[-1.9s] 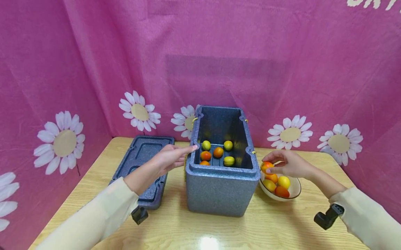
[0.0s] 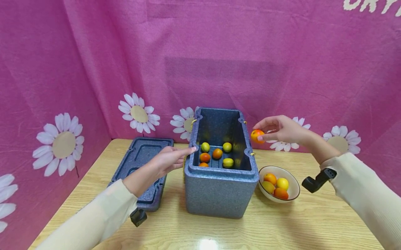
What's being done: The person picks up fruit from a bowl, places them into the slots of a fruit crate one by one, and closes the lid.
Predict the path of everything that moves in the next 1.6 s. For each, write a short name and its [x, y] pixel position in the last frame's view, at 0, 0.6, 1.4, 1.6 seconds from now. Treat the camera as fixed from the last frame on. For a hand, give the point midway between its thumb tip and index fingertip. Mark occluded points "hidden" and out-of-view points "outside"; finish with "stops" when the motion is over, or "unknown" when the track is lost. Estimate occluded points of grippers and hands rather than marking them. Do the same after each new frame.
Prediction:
red-orange round fruit: [258, 137] [245, 126] [230, 119] [225, 116]
right hand: [256, 135] [244, 123] [229, 118] [224, 115]

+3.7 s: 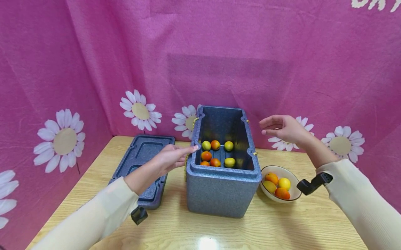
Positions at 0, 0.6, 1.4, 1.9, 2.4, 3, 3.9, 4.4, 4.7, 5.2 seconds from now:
red-orange round fruit: [283, 194] [283, 194] [283, 194] [283, 194] [281, 193] [281, 192] [280, 183] [275, 172] [273, 165] [271, 155]
right hand: [260, 129] [271, 153] [276, 177] [277, 185] [276, 189] [276, 189] [275, 178] [273, 168] [272, 162] [270, 152]

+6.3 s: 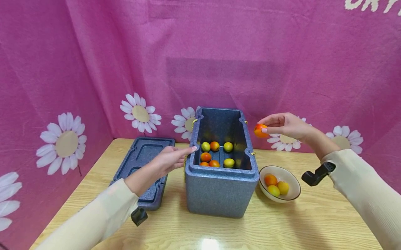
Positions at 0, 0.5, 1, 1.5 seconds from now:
red-orange round fruit: [261, 131] [252, 123] [239, 116] [223, 120]
right hand: [260, 128] [251, 120] [240, 114] [223, 117]

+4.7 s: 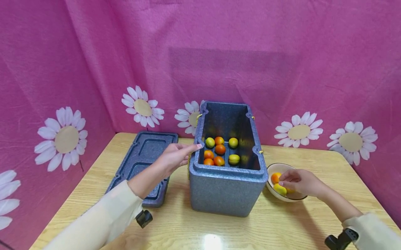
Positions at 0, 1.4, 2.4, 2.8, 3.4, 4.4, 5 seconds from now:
yellow lemon: [280, 189] [287, 185] [282, 169] [279, 162] [275, 148] [265, 128] [250, 117]
right hand: [278, 181] [279, 183] [276, 167] [273, 161] [270, 149] [261, 128] [248, 117]

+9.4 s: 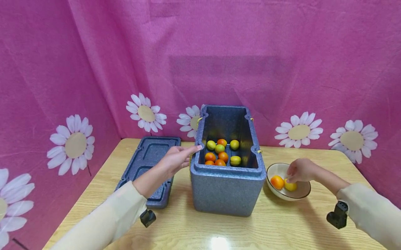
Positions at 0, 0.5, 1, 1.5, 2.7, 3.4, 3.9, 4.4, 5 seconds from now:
yellow lemon: [290, 185] [290, 182] [290, 178] [285, 169] [273, 147] [269, 136] [262, 129] [249, 121] hidden

